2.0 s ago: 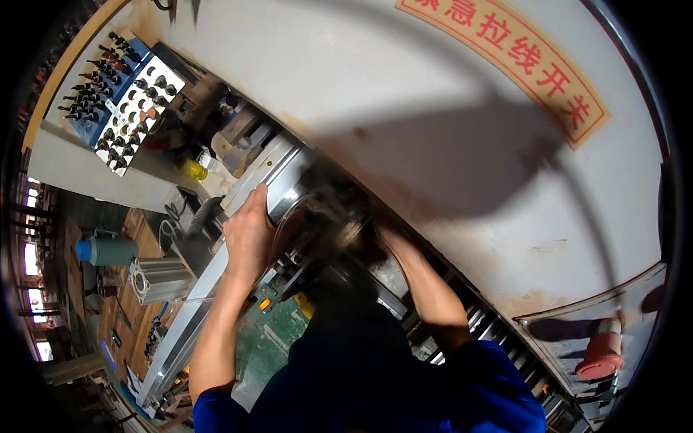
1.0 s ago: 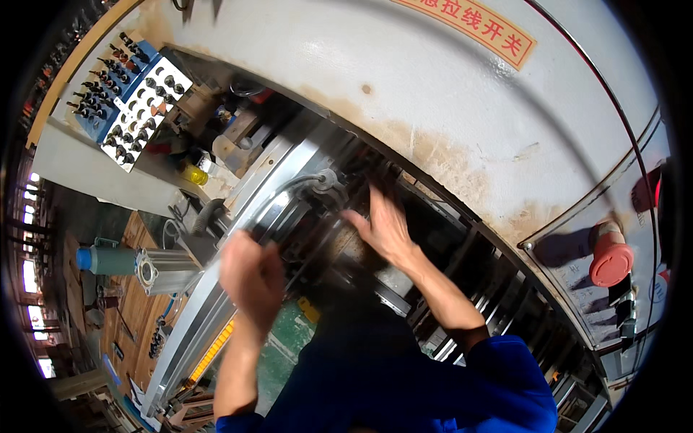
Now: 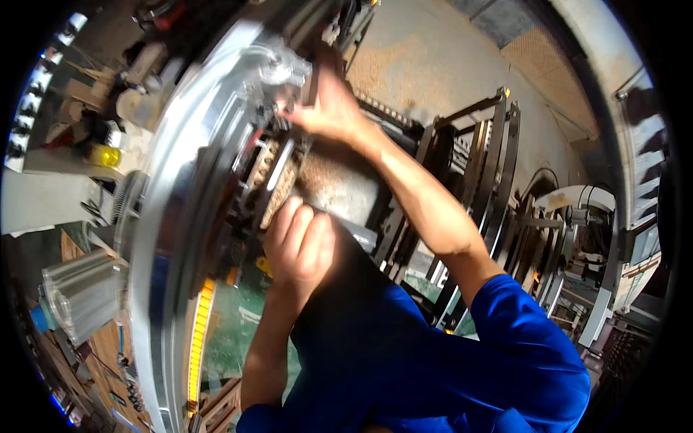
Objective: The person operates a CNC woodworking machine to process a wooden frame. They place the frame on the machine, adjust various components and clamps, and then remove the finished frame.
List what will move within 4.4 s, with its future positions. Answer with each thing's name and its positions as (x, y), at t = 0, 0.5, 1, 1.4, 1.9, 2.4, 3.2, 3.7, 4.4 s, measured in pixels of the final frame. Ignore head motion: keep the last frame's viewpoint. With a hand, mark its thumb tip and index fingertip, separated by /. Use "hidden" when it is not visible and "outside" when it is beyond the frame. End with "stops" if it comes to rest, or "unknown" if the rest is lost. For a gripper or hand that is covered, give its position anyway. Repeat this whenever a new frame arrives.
left hand: (324, 218)/(321, 219) (333, 250)/(330, 244) (358, 214)/(355, 204) (375, 167)/(368, 160) (409, 81)/(404, 78) (404, 34)/(396, 40) outside outside outside

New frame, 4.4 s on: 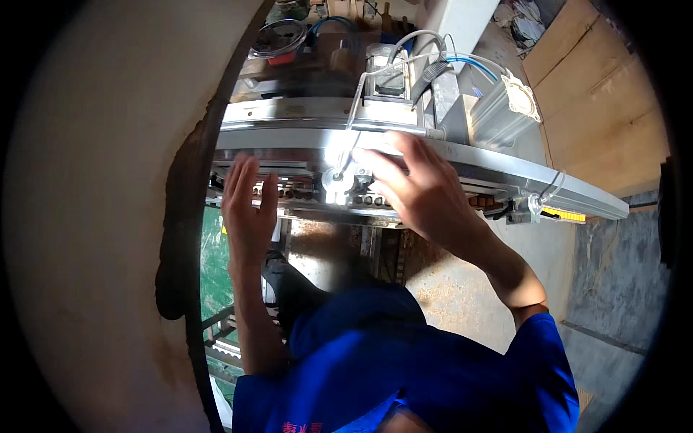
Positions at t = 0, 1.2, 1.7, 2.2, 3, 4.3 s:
left hand: (282, 185)/(273, 171) (287, 170)/(257, 137) (284, 170)/(258, 139) (284, 171)/(258, 138) (296, 178)/(261, 134) (284, 185)/(294, 205)
right hand: (382, 180)/(377, 155) (361, 179)/(356, 149) (360, 178)/(360, 150) (358, 177)/(359, 150) (332, 207)/(322, 188) (369, 208)/(374, 206)

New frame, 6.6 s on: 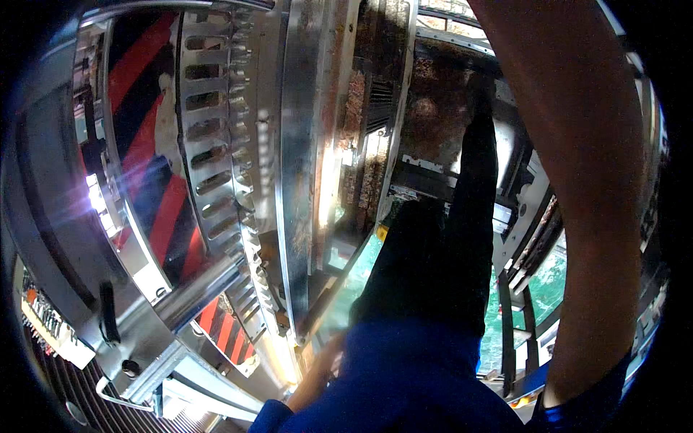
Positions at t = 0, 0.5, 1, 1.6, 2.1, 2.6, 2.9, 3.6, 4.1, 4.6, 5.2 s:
left hand: (354, 343)/(352, 336) (360, 330)/(358, 325) (368, 327)/(366, 324) (370, 344)/(366, 347) (375, 339)/(375, 340) (387, 330)/(384, 327) (386, 331)/(382, 327) (373, 346)/(374, 345) (416, 379)/(414, 376) (445, 378)/(448, 376) outside

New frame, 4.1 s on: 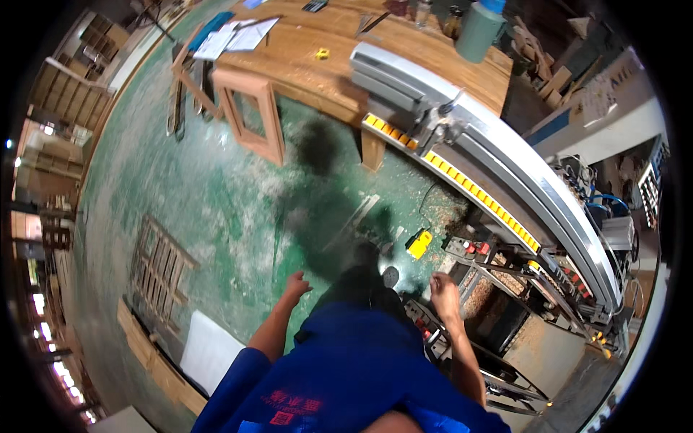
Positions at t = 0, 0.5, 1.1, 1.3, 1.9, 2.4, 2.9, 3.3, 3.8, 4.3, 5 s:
light wooden rectangular frame: (245, 117) (245, 117) (245, 117) (245, 117) (245, 117) (245, 117) (254, 119) (236, 143) (236, 163) (245, 196) (258, 203)
left hand: (309, 285)/(309, 279) (278, 304)/(278, 305) (145, 121)/(156, 118) (91, 81)/(103, 60) (142, 51)/(148, 44) (180, 151)/(181, 153) (180, 146)/(182, 150) (176, 146)/(178, 149) (185, 127)/(192, 134) (211, 175)/(213, 179) (259, 115)/(255, 126)
right hand: (435, 280)/(437, 275) (365, 217)/(360, 212) (278, 160)/(279, 154) (271, 127)/(272, 123) (250, 100)/(255, 98) (265, 110)/(276, 100) (268, 116)/(279, 109) (224, 132)/(227, 133) (214, 160)/(219, 153) (219, 166)/(227, 184) (184, 205)/(198, 215)

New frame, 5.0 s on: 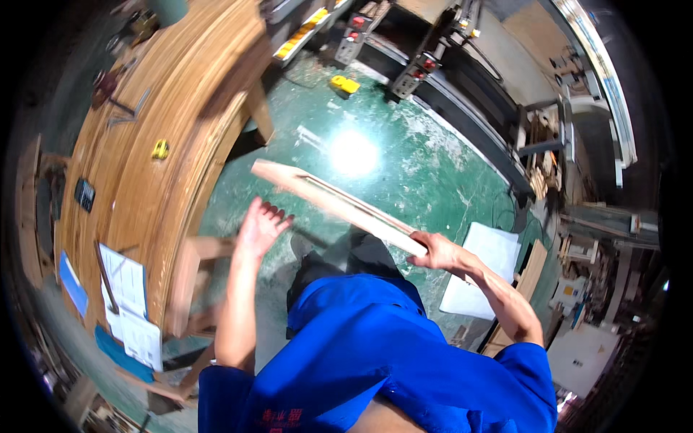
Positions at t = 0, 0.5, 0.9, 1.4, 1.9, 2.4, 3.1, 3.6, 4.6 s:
light wooden rectangular frame: (352, 213) (441, 124) (447, 54) (442, 31) (452, 16) (439, 2) outside outside outside
left hand: (260, 197)/(276, 201) (352, 128)/(355, 135) (428, 87)/(420, 83) (451, 67)/(445, 70) (437, 26)/(433, 25) (414, 11)/(410, 11) (408, 5)/(404, 8) (410, 9)/(409, 15) outside
right hand: (411, 262)/(411, 246) (494, 175)/(495, 169) (502, 87)/(503, 83) (484, 73)/(477, 80) (494, 56)/(486, 68) (472, 25)/(475, 33) (465, 21)/(472, 33) (461, 17)/(468, 27) outside

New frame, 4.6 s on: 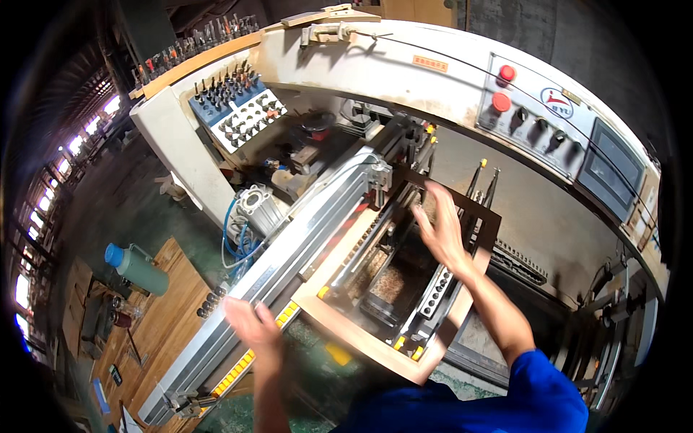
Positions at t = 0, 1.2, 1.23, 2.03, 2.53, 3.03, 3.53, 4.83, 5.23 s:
dark brown wooden board: (319, 17) (263, 8) (274, 0) (391, 290) (417, 268) (394, 225) (375, 217) (378, 208) (378, 212)
left hand: (262, 306)/(247, 299) (232, 291)/(221, 292) (230, 289)/(221, 293) (385, 307)/(393, 290) (362, 318)/(359, 322) (399, 372)/(394, 366) (388, 368)/(387, 366) (389, 349)/(392, 352) (385, 359)/(387, 363)
right hand: (420, 210)/(434, 188) outside outside (408, 390)/(410, 368) (427, 280)/(424, 286) (402, 225)/(401, 233) (382, 220)/(382, 226) (379, 215)/(379, 220) (377, 215)/(378, 221)

